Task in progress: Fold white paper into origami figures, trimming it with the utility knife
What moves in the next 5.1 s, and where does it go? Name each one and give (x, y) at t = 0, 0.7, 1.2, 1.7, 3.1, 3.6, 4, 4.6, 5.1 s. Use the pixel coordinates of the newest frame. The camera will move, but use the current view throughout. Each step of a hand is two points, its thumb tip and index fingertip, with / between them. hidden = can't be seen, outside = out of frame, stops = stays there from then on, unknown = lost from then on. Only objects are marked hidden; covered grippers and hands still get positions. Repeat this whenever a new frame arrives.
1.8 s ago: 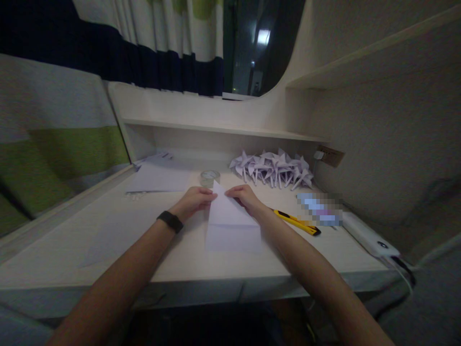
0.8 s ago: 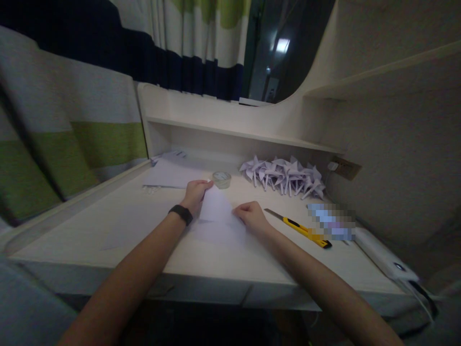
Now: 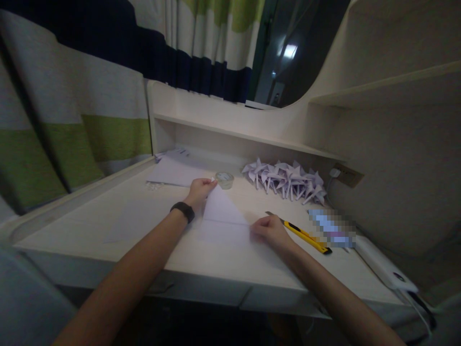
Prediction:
folded white paper sheet: (224, 221) (236, 209) (243, 202) (233, 235) (244, 200) (246, 224) (244, 193) (244, 205) (244, 206)
left hand: (220, 182)/(215, 188) (234, 191)/(233, 189) (236, 200)/(235, 202) (240, 216)/(237, 223) (236, 203)/(237, 194) (252, 206)/(247, 205) (239, 188)/(235, 188) (231, 191)/(227, 192) (231, 195)/(229, 196)
right hand: (252, 230)/(252, 236) (245, 204)/(246, 213) (256, 200)/(255, 204) (259, 198)/(259, 208) (260, 199)/(259, 202) (258, 204)/(261, 203) (259, 190)/(256, 186) (251, 204)/(251, 204) (250, 206)/(251, 206)

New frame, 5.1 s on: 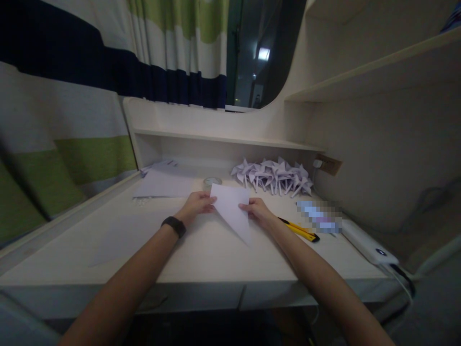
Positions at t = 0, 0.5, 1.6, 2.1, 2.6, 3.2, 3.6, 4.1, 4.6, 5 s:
folded white paper sheet: (233, 208) (232, 208) (233, 209) (234, 209) (234, 207) (233, 203) (232, 204) (233, 203) (233, 197) (231, 196)
right hand: (238, 207)/(240, 206) (237, 207)/(240, 206) (242, 208)/(239, 204) (243, 206)/(241, 205) (243, 205)/(241, 205) (242, 202)/(242, 203) (241, 203)/(241, 203) (242, 201)/(243, 202) (241, 198)/(240, 199) (240, 197)/(240, 198)

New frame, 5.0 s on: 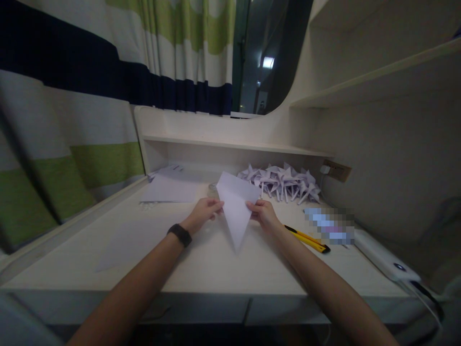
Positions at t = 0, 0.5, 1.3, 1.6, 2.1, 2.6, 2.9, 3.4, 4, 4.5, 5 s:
folded white paper sheet: (237, 203) (238, 197) (244, 190) (248, 187) (253, 186) (256, 185) (239, 210) (240, 218) stops
left hand: (226, 203)/(224, 210) (229, 205)/(227, 211) (234, 209)/(226, 221) (236, 211)/(230, 224) (239, 219)/(232, 229) (235, 212)/(229, 227) (223, 199)/(222, 204) (225, 209)/(223, 213) (227, 213)/(224, 216) (226, 213)/(225, 212) (223, 211)/(226, 209)
right hand: (246, 204)/(245, 204) (247, 201)/(246, 202) (251, 197)/(251, 199) (256, 195)/(256, 196) (259, 193)/(260, 196) (263, 192)/(265, 194) (248, 207)/(248, 208) (247, 213)/(245, 212) (243, 216)/(241, 209) (245, 216)/(242, 211) (248, 213)/(244, 208)

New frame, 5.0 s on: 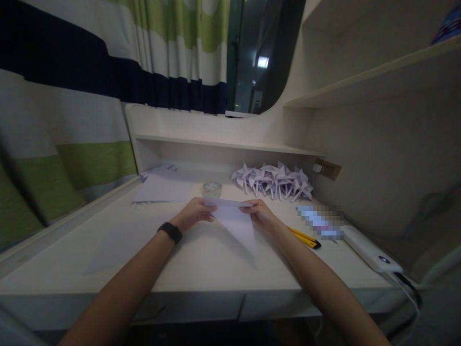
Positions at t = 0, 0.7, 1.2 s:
folded white paper sheet: (236, 219) (225, 205) (228, 200)
left hand: (217, 209)/(220, 208) (226, 211)/(228, 209) (217, 196)/(222, 201)
right hand: (242, 212)/(238, 206) (235, 206)/(232, 199) (237, 204)/(240, 203)

